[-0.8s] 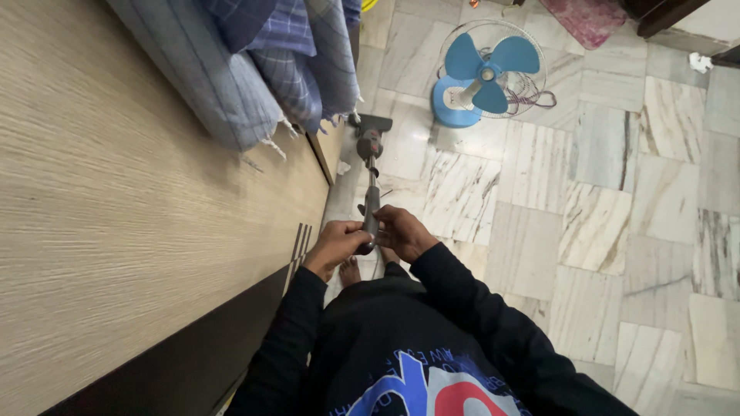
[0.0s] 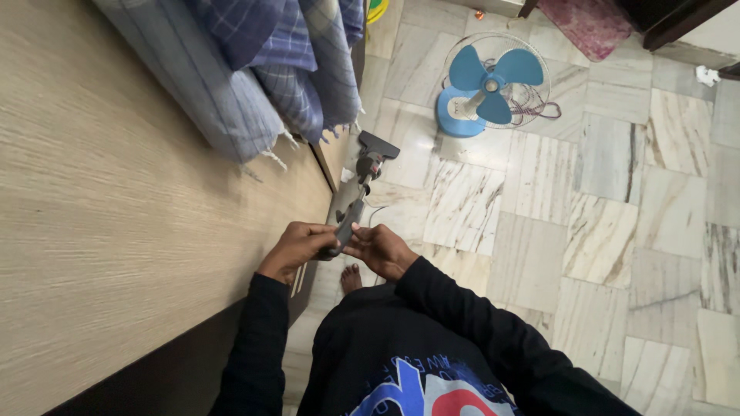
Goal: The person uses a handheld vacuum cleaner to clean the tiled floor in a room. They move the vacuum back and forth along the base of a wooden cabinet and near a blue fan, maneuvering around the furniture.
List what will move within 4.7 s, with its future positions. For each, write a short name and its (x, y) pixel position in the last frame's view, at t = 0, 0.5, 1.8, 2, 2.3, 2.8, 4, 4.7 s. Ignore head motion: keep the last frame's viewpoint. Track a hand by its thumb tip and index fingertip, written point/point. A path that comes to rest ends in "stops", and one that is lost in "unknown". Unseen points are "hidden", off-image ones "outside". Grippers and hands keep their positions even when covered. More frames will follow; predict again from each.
grey stick vacuum cleaner: (365, 185) (381, 170) (416, 130) (422, 128) (426, 118) (419, 112) (397, 70) (387, 61)
left hand: (334, 238)/(340, 232) (368, 234)/(372, 229) (424, 186)/(427, 195) (434, 170)/(440, 176) (440, 171)/(444, 172) (426, 168)/(429, 170) (411, 124)/(411, 134) (404, 116)/(401, 132)
right hand: (354, 227)/(345, 229) (383, 216)/(374, 219) (427, 161)/(422, 169) (440, 152)/(437, 161) (440, 147)/(431, 153) (431, 157)/(426, 154) (405, 123)/(402, 121) (399, 119)/(395, 118)

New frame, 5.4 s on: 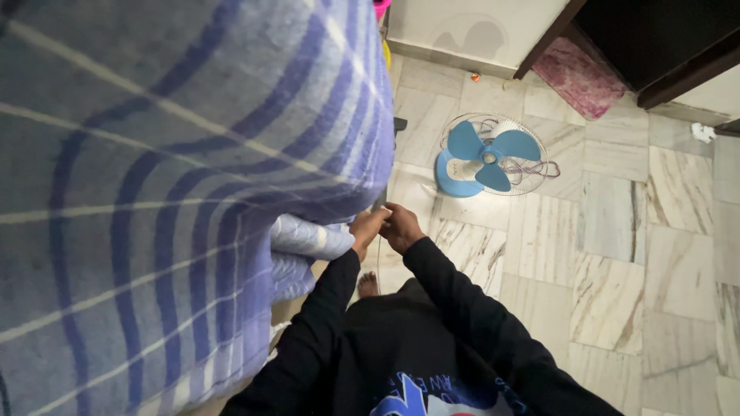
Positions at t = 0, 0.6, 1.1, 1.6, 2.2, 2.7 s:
grey stick vacuum cleaner: (384, 191) (380, 179) (391, 167) (399, 160) (406, 156) (406, 148)
left hand: (388, 209)/(386, 219) (386, 231)/(381, 238) (393, 219)/(394, 226) (411, 218)/(401, 221) (417, 203)/(411, 207) (423, 203)/(412, 205)
right hand: (385, 201)/(377, 206) (381, 221)/(372, 222) (394, 221)/(385, 212) (398, 206)/(389, 204) (412, 196)/(402, 194) (408, 189)/(397, 188)

